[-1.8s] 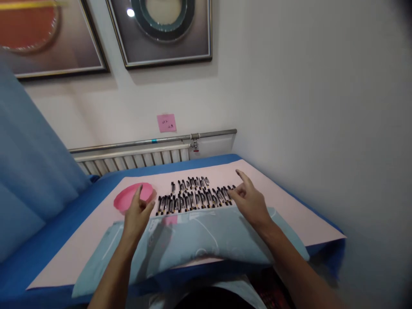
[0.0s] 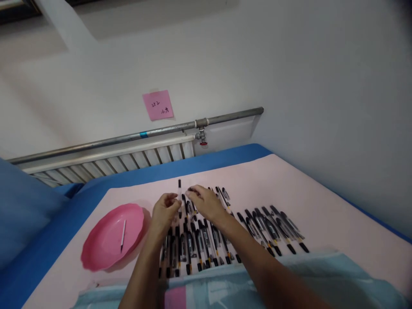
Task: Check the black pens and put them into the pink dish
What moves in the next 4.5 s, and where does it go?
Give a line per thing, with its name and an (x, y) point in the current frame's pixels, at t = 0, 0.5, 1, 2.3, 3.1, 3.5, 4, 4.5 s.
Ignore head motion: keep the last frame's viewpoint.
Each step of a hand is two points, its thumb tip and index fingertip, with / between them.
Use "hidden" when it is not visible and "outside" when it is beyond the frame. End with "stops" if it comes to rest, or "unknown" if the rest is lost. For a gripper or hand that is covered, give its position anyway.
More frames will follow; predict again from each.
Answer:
black pen: (180, 197) (200, 186) (198, 188) (181, 206) (186, 199) (187, 199) (185, 200) (195, 193)
thin pen refill: hidden (173, 205) (172, 204) (158, 187) hidden hidden hidden hidden
left hand: (181, 201)/(178, 196) (169, 208)/(168, 210) (173, 210)/(171, 213) (166, 191)/(162, 188) (170, 199)/(171, 199) (176, 218)/(176, 219) (169, 201)/(167, 201) (174, 203)/(175, 198)
right hand: (189, 192)/(187, 194) (197, 188)/(198, 192) (195, 191)/(195, 196) (179, 207)/(182, 215) (184, 200)/(187, 209) (185, 199)/(188, 210) (184, 202)/(187, 211) (192, 194)/(195, 203)

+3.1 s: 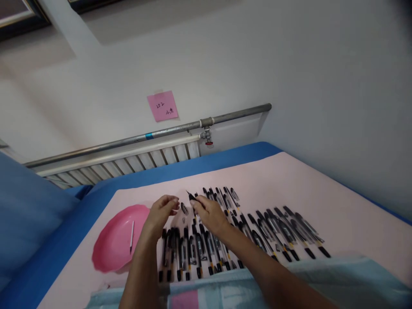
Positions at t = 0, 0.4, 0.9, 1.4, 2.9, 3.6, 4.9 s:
black pen: (194, 200) (195, 200) (193, 201) (203, 194) (188, 211) stops
left hand: (178, 200)/(179, 200) (184, 219)/(184, 220) (177, 202)/(174, 202) (181, 204)/(182, 199) (174, 204)/(172, 200) (182, 205)/(180, 207) (183, 206)/(182, 210)
right hand: (193, 201)/(196, 210) (194, 200)/(197, 211) (192, 203)/(196, 212) (201, 195)/(203, 204) (187, 213)/(188, 221) stops

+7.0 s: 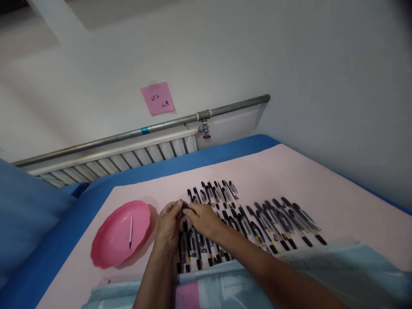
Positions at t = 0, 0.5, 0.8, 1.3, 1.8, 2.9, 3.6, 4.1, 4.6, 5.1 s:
black pen: (187, 207) (196, 192) (198, 189) (190, 196) (183, 204) (182, 204) (182, 205) (182, 204) (155, 220) (128, 236)
clear and black pen cap: hidden (182, 207) (181, 203) (173, 196) (171, 194) hidden hidden hidden hidden hidden
left hand: (183, 202)/(182, 204) (179, 201)/(179, 196) (184, 205)/(183, 206) (173, 196)/(172, 195) (172, 195)/(171, 192) (180, 200)/(179, 205) (182, 200)/(182, 204) (183, 201)/(182, 202) unknown
right hand: (185, 209)/(185, 216) (194, 193)/(194, 203) (197, 189)/(197, 199) (189, 201)/(192, 211) (186, 208)/(184, 214) (188, 213)/(186, 215) (188, 213)/(186, 219) (186, 213)/(185, 221) (189, 199)/(187, 200) (202, 193)/(199, 196)

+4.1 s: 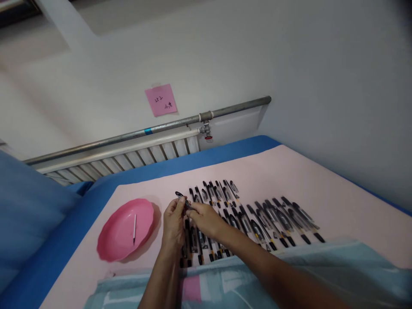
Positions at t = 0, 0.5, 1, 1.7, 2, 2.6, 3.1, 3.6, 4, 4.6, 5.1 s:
black pen: (184, 202) (158, 217) (133, 232) (128, 231) stops
black pen: (193, 199) (193, 199) (193, 199) (191, 197) (189, 196) (209, 187) (207, 185) (191, 201) (191, 202) (192, 199) (208, 182)
thin pen refill: hidden hidden hidden hidden hidden (181, 196) (178, 190) (166, 187) (166, 186) (175, 187) hidden
right hand: (188, 210)/(187, 218) (191, 196)/(189, 198) (204, 191)/(201, 194) (205, 191)/(201, 193) (204, 192)/(201, 193) (207, 184)/(206, 187) (204, 188)/(203, 191) (190, 203)/(188, 207) (190, 203)/(188, 207) (192, 202)/(190, 205) (205, 183)/(204, 187)

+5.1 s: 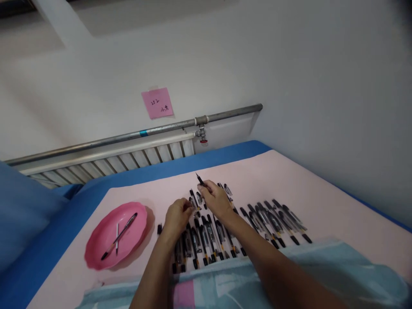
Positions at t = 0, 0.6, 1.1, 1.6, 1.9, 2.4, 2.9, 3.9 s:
black pen: (203, 185) (204, 187) (192, 199) (190, 203) (189, 203) (187, 202) (186, 207) (184, 206)
left hand: (192, 207)/(193, 207) (194, 211)/(193, 213) (176, 196)/(174, 195) (176, 200)/(175, 198) (177, 199)/(176, 198) (179, 195)/(177, 200) (180, 197)/(176, 204) (179, 194)/(177, 201)
right hand: (201, 186)/(199, 190) (199, 187)/(198, 191) (191, 202)/(189, 204) (190, 206)/(189, 208) (189, 207)/(189, 210) (189, 205)/(189, 206) (185, 212)/(187, 217) (183, 210)/(186, 217)

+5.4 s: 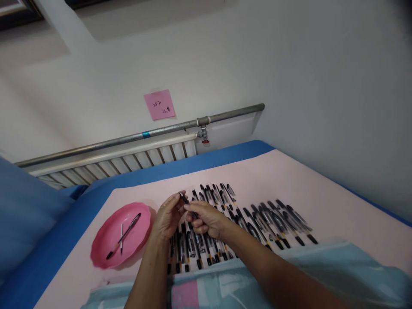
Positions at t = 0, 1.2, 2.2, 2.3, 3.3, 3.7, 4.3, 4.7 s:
black pen: (189, 207) (188, 207) (206, 191) (205, 190) (191, 202) (191, 205) (128, 211) (132, 223)
left hand: (180, 195)/(183, 193) (184, 197)/(185, 200) (193, 208)/(195, 208) (190, 208)/(192, 207) (190, 199)/(187, 199) (192, 204)/(188, 206) (129, 206)/(132, 201) (135, 220)/(134, 227)
right hand: (185, 207)/(186, 210) (185, 210)/(188, 215) (203, 194)/(204, 198) (203, 194)/(204, 198) (193, 208)/(191, 201) (192, 212)/(188, 208) (198, 217)/(196, 204) (209, 219)/(205, 211)

